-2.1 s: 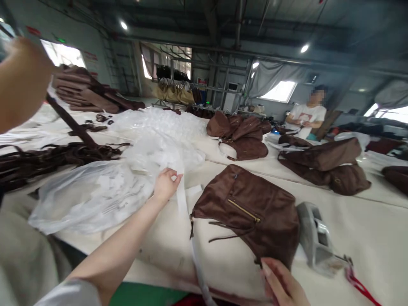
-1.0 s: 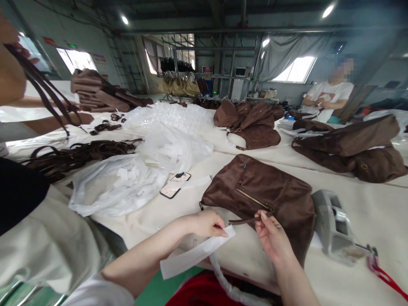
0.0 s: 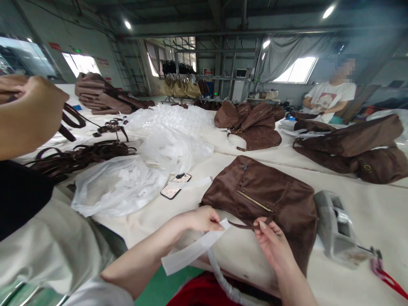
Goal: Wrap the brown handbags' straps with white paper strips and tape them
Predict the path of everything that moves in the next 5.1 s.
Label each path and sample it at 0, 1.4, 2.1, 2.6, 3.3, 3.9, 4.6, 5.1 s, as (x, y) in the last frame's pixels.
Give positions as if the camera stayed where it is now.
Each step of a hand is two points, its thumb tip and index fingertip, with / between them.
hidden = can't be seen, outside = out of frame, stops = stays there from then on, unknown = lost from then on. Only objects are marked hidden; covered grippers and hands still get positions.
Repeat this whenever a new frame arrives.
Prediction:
brown handbag with gold zipper: (266, 200) (267, 200) (266, 198) (265, 196) (266, 196) (264, 194) (259, 192) (257, 191)
long white paper strip: (195, 249) (211, 240) (230, 238) (232, 238) (235, 239) (236, 229) (237, 232) (237, 242)
left hand: (224, 232)/(215, 234) (246, 228)/(235, 232) (264, 226)/(252, 227) unknown
right hand: (261, 224)/(260, 221) (255, 221)/(256, 224) (271, 220)/(272, 229) (274, 223)/(271, 217) (266, 225)/(259, 216) (271, 223)/(268, 211) (270, 221)/(267, 216) (261, 211)/(262, 218)

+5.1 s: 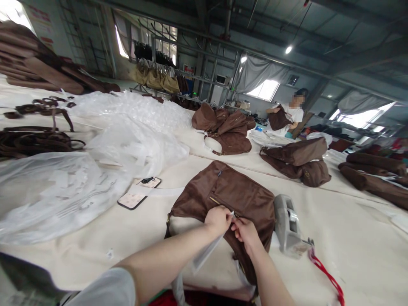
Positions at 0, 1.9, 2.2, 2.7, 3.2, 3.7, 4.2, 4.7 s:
long white paper strip: (207, 252) (199, 257) (199, 258) (199, 257) (198, 256) (202, 255) (200, 252) (200, 256)
piece of clear tape: hidden hidden (306, 257) (304, 257) (234, 223) (231, 227) stops
left hand: (232, 218)/(231, 220) (230, 221)/(230, 228) (230, 220)/(231, 228) (229, 221)/(229, 230) (230, 225)/(230, 232) (230, 219)/(227, 229) (235, 229)/(230, 236) (231, 232)/(232, 232)

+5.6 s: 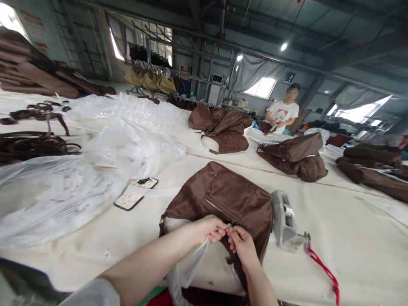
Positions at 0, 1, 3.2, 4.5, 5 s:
brown handbag with gold zipper: (226, 200) (233, 209) (277, 141) stops
long white paper strip: (196, 259) (196, 214) hidden hidden hidden
left hand: (230, 226)/(226, 233) (182, 180)/(186, 182) (180, 181)/(183, 185) (155, 200)/(151, 196) (166, 198)/(166, 198)
right hand: (229, 227)/(228, 236) (274, 242)/(276, 245) (233, 174)/(236, 176) (171, 246)/(160, 250) unknown

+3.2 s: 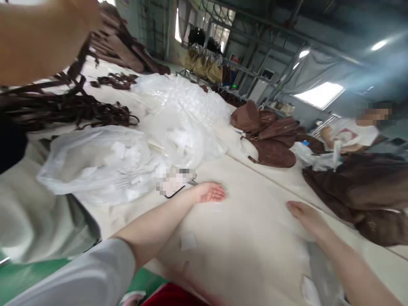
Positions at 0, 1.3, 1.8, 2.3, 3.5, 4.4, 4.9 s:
brown handbag with wrapped handle: (273, 154) (273, 154) (273, 154) (273, 154) (271, 155) (266, 197) (261, 197)
small white paper piece: hidden hidden hidden (228, 210) hidden (223, 194) (210, 185)
left hand: (220, 187)/(222, 193) (191, 197)/(189, 192) (205, 202)/(205, 202) (222, 212)/(225, 212) unknown
right hand: (286, 203)/(287, 206) (201, 258)/(190, 258) unknown

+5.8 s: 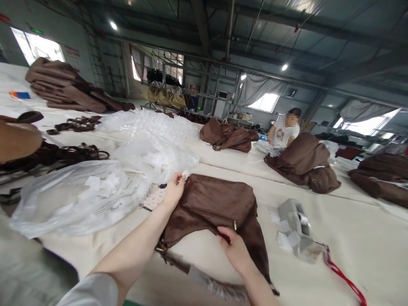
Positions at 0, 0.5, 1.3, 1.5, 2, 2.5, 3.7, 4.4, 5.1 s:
brown handbag with wrapped handle: (215, 208) (220, 210) (219, 205) (222, 202) (229, 201) (229, 202) (223, 200) (226, 199) (222, 196)
small white paper piece: (184, 176) (223, 208) (223, 224) (225, 219) stops
left hand: (187, 174)/(185, 176) (225, 209)/(227, 202) (224, 222)/(225, 216) (224, 218)/(223, 221) (225, 220)/(228, 222) (225, 221)/(228, 222) (225, 220)/(228, 221) (223, 222)/(227, 222) (227, 218)/(229, 217)
right hand: (222, 234)/(219, 227) (236, 225)/(235, 226) (229, 221)/(230, 227) (229, 219)/(230, 226) (231, 215)/(230, 224) (234, 219)/(230, 223) (231, 221)/(228, 224) (232, 219)/(228, 220) (232, 223)/(231, 227)

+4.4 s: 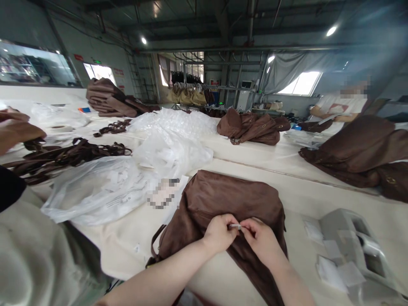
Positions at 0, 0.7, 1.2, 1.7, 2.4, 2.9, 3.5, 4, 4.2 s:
brown handbag with wrapped handle: (228, 206) (227, 203) (225, 205) (221, 209) stops
piece of clear tape: hidden hidden hidden hidden outside outside (240, 236) stops
left hand: (234, 231)/(239, 232) (239, 227)/(241, 226) (244, 234)/(240, 229) (237, 234)/(240, 235) (238, 235)/(240, 237) (236, 235)/(240, 236) (235, 235)/(240, 224) (234, 233)/(239, 237) (237, 234)/(242, 240)
right hand: (245, 229)/(240, 230) (245, 234)/(244, 239) (253, 248)/(244, 242) unknown

